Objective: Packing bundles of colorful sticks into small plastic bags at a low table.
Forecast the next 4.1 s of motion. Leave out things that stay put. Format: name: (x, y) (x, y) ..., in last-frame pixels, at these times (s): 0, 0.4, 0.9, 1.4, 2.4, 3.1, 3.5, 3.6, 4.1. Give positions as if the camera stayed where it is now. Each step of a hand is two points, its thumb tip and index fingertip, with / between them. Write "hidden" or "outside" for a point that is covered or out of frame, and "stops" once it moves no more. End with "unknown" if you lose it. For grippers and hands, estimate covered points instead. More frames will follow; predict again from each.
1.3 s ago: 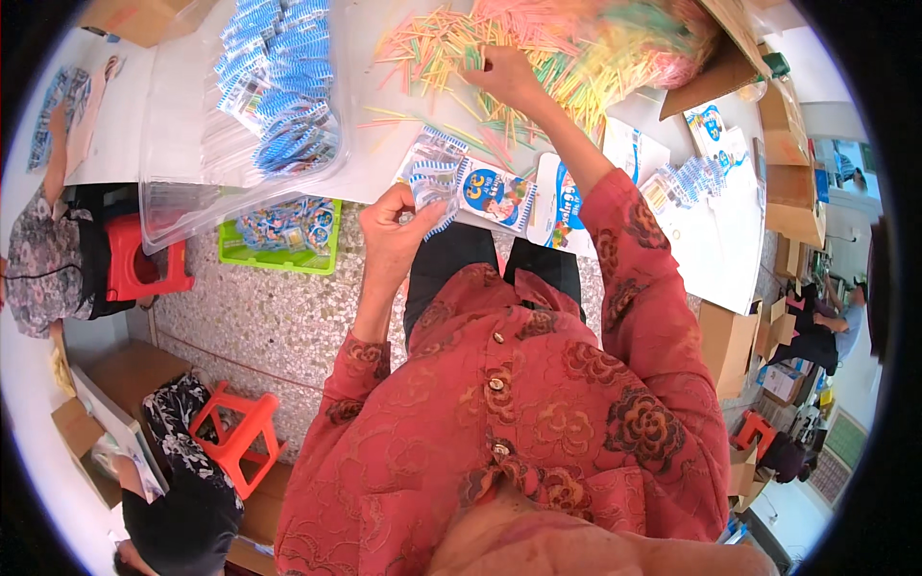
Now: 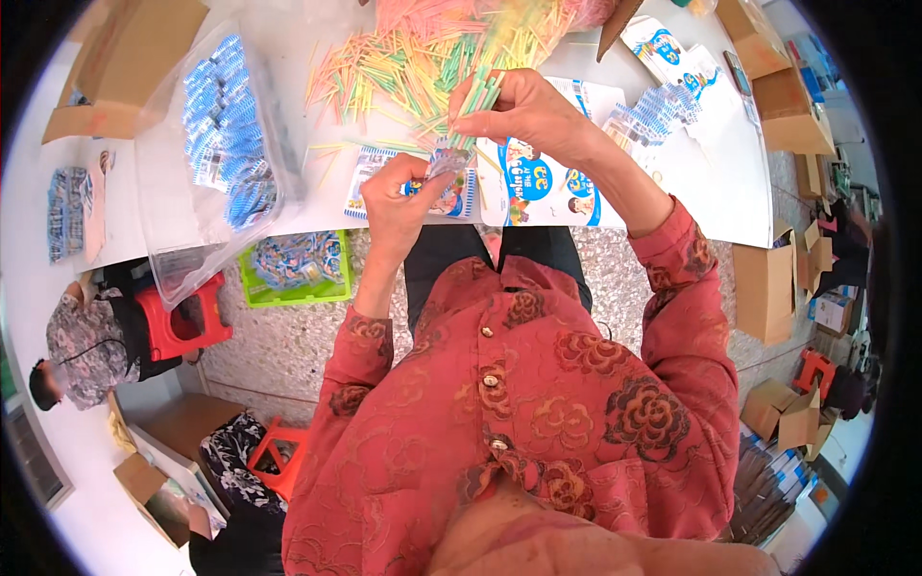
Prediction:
small blue-striped plastic bag: (448, 168) (453, 151) (445, 118) (430, 96) (429, 96) (427, 93) (445, 112) (453, 116) (585, 139)
bundle of green and yellow sticks: (474, 109) (470, 101) (440, 72) (424, 66) (424, 84) (430, 103) (456, 123) (461, 127) (581, 151)
left hand: (444, 177)/(436, 177) (448, 166)/(437, 164) (449, 125)/(444, 125) (434, 110)/(431, 98) (426, 101)/(427, 90) (402, 100)/(410, 97) (433, 109)/(435, 110) (439, 112)/(439, 112) (471, 145)/(472, 128)
right hand: (458, 127)/(455, 125) (456, 118)/(456, 111) (428, 89)/(429, 65) (413, 66)/(418, 70) (440, 55)/(421, 26) (446, 85)/(444, 77) (460, 110)/(465, 103) (462, 119)/(470, 107) (592, 149)/(590, 135)

